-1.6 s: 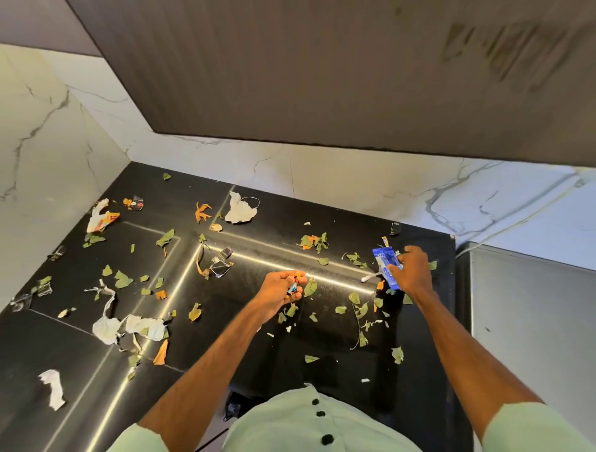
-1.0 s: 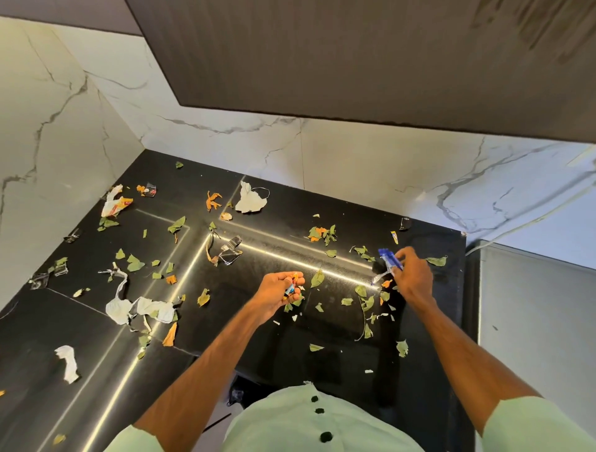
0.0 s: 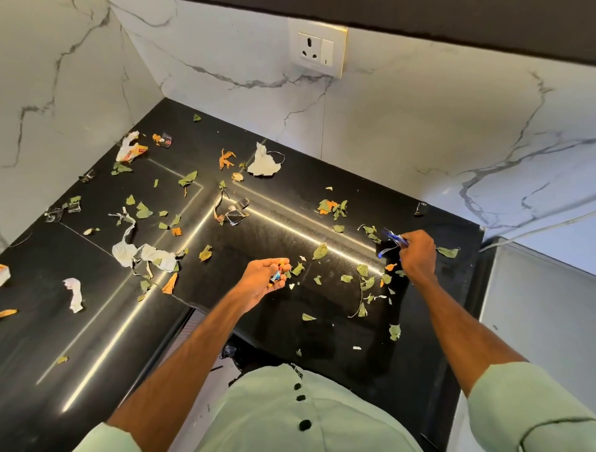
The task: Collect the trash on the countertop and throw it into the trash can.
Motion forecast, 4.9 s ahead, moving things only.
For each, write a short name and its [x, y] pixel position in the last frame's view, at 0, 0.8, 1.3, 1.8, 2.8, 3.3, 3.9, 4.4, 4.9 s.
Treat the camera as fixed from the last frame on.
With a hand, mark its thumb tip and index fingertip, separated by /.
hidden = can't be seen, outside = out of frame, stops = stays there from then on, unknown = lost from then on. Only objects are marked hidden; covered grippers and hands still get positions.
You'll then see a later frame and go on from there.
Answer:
blue plastic wrapper: [395, 240] [403, 233] [423, 212] [408, 224] [395, 228] [366, 227] [244, 269] [208, 256] [160, 252]
small blue and orange wrapper scraps: [277, 274] [289, 280] [282, 276] [281, 278] [275, 277] [274, 280] hidden hidden hidden
left hand: [275, 267]/[287, 263] [288, 271]/[299, 268] [281, 268]/[291, 263] [280, 270]/[290, 265] [274, 270]/[285, 264] [271, 274]/[282, 269] [239, 278]/[253, 265] [208, 243]/[228, 248] [160, 247]/[167, 252]
right hand: [404, 246]/[400, 246] [409, 242]/[411, 236] [418, 216]/[428, 212] [409, 231]/[415, 230] [399, 238]/[404, 233] [364, 232]/[366, 224] [232, 281]/[239, 264] [207, 260]/[206, 263] [153, 265]/[149, 259]

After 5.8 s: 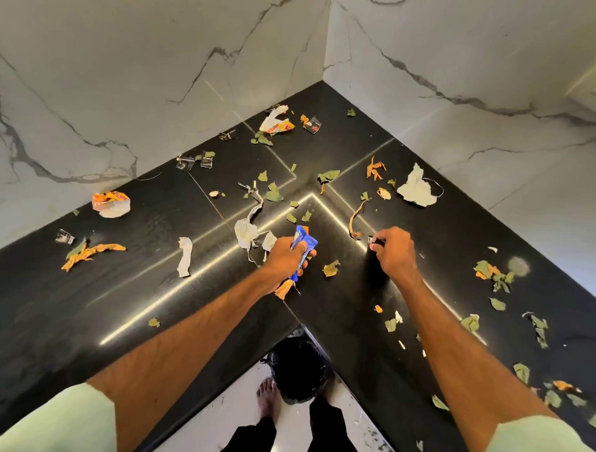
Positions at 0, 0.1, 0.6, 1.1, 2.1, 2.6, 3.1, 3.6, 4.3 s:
blue plastic wrapper: [303, 246] [306, 244] [335, 213] [309, 214] [254, 229] [243, 232] [215, 239] [255, 228] [230, 237]
black and silver foil wrapper: [375, 242] [379, 242] [413, 203] [398, 203] [343, 226] [352, 221] [277, 258] [300, 245] [289, 246]
white paper piece with thread: [417, 188] [417, 188] [413, 183] [399, 192] hidden hidden hidden hidden hidden
crumpled white paper scrap: [269, 241] [269, 241] [269, 241] [269, 241] [269, 241] [269, 241] [268, 248] [294, 246] [280, 243]
white paper scrap with long tail: [246, 231] [246, 231] [246, 231] [246, 231] [246, 231] [246, 231] [246, 231] [250, 204] [236, 256]
left hand: [303, 243]/[311, 251] [306, 241]/[315, 250] [336, 209]/[343, 218] [311, 209]/[318, 215] [255, 223]/[262, 227] [244, 229]/[253, 232] [216, 236]/[223, 243] [247, 233]/[242, 241] [220, 242]/[225, 236]
right hand: [375, 246]/[375, 246] [381, 247]/[377, 244] [406, 204]/[415, 197] [403, 212]/[400, 206] [343, 232]/[347, 228] [344, 224]/[356, 209] [275, 267]/[275, 253] [302, 253]/[304, 239] [281, 257]/[290, 237]

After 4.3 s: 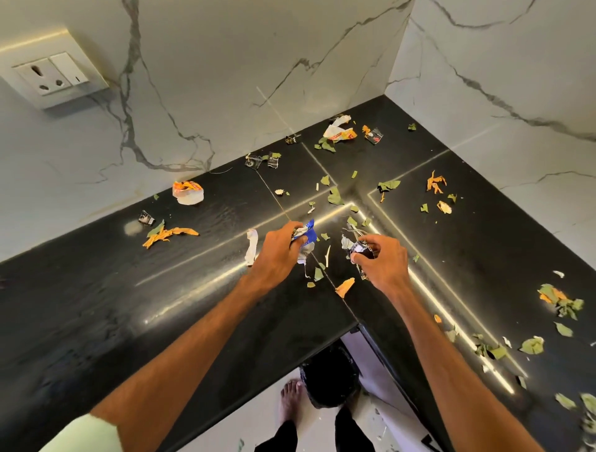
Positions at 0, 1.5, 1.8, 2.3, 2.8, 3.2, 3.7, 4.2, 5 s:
white paper strip: [251, 246] [251, 246] [251, 246] [251, 246] [251, 246] [252, 247] [235, 244] [247, 234] [271, 180]
orange and white torn wrapper: [188, 192] [188, 192] [188, 192] [188, 192] [188, 192] [188, 192] [188, 192] [203, 195] [231, 184]
left hand: [299, 236]/[302, 231] [332, 381]/[327, 369] [327, 385]/[327, 365] [322, 424]/[329, 412] [218, 347]/[227, 337] [203, 289]/[211, 285] [178, 237]/[184, 228] [197, 202]/[197, 198] [224, 183]/[230, 177]
right hand: [352, 257]/[360, 239] [335, 378]/[342, 379] [340, 401]/[342, 389] [340, 412]/[335, 406] [258, 327]/[258, 315] [238, 265]/[251, 236] [235, 243]/[233, 243] [242, 234]/[240, 232] [268, 175]/[270, 169]

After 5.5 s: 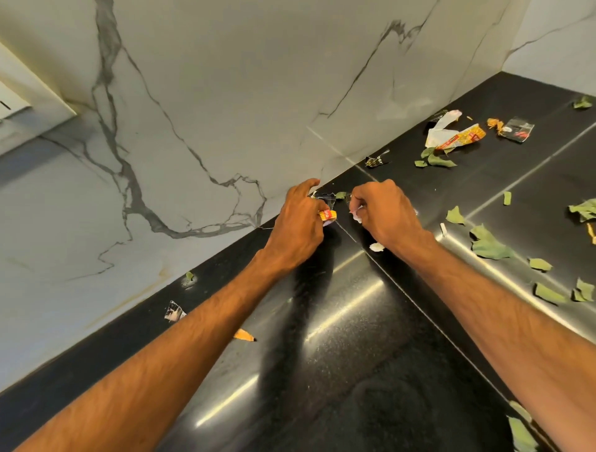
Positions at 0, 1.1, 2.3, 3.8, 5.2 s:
orange and white torn wrapper: [327, 216] [331, 217] [329, 216] [316, 225] [380, 171]
small black printed sachet: hidden [373, 204] [373, 204] [369, 227] [433, 184]
left hand: [324, 215]/[327, 210] [324, 213]/[335, 209] [324, 215]/[333, 211] [316, 227]/[317, 211] [377, 169]/[379, 161]
right hand: [364, 210]/[355, 212] [380, 199]/[383, 191] [394, 210]/[390, 198] [365, 214]/[367, 206] [435, 178]/[437, 174]

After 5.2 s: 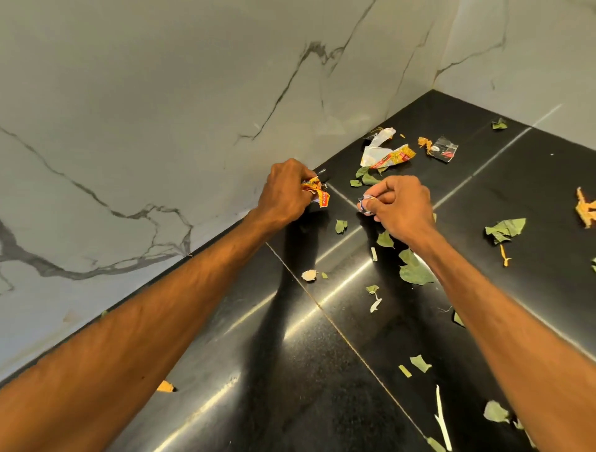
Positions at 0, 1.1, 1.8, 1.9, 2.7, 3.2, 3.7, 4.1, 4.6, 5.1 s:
orange and white torn wrapper: [317, 191] [327, 189] [332, 156] [358, 147] [359, 145] [316, 157] [308, 154] [309, 160] [319, 182] outside
black sachet with red mark: [443, 150] [442, 147] [440, 165] [438, 167] [437, 171] [398, 157] hidden hidden hidden hidden
yellow and white torn wrapper: [386, 152] [386, 152] [386, 152] [386, 152] [378, 142] [334, 163] [322, 150] [324, 157] [339, 183] [431, 424]
small glossy black wrapper: hidden hidden hidden hidden hidden [376, 136] [374, 143] [372, 149] [405, 182] outside
left hand: [310, 192]/[313, 183] [323, 197]/[321, 177] [337, 161]/[335, 151] [359, 151]/[361, 139] [378, 153]/[373, 140] [333, 164]/[331, 154] [322, 160]/[321, 152] [323, 166]/[323, 158] [336, 192]/[333, 181] outside
right hand: [366, 200]/[367, 197] [428, 156]/[429, 151] [433, 167]/[431, 161] [435, 169]/[429, 163] [446, 175]/[432, 169] [390, 159]/[400, 139] [366, 153]/[364, 148] [372, 155]/[376, 149] [390, 180]/[389, 177] [534, 435]/[530, 410]

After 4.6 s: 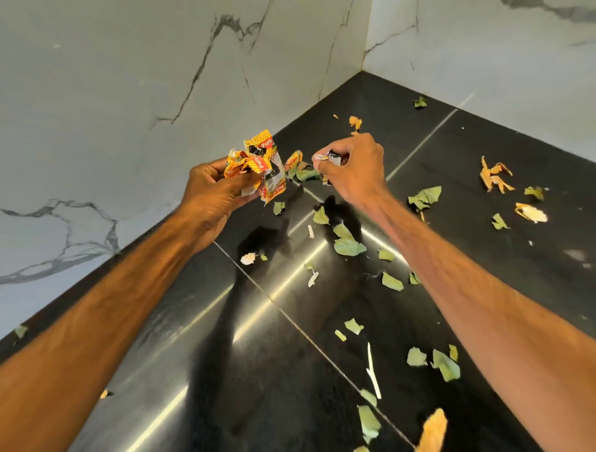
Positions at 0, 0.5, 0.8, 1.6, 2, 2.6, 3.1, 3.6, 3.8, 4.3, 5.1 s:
orange and white torn wrapper: [244, 163] [320, 409] outside outside hidden hidden hidden hidden hidden hidden hidden
yellow and white torn wrapper: [267, 163] [345, 377] outside outside hidden hidden hidden hidden hidden hidden hidden
small glossy black wrapper: [332, 158] [468, 397] outside hidden hidden hidden hidden hidden hidden hidden hidden
left hand: [261, 171]/[260, 162] [347, 434]/[350, 406] outside outside outside outside unknown
right hand: [318, 158]/[318, 155] [429, 369]/[426, 349] outside outside outside outside unknown

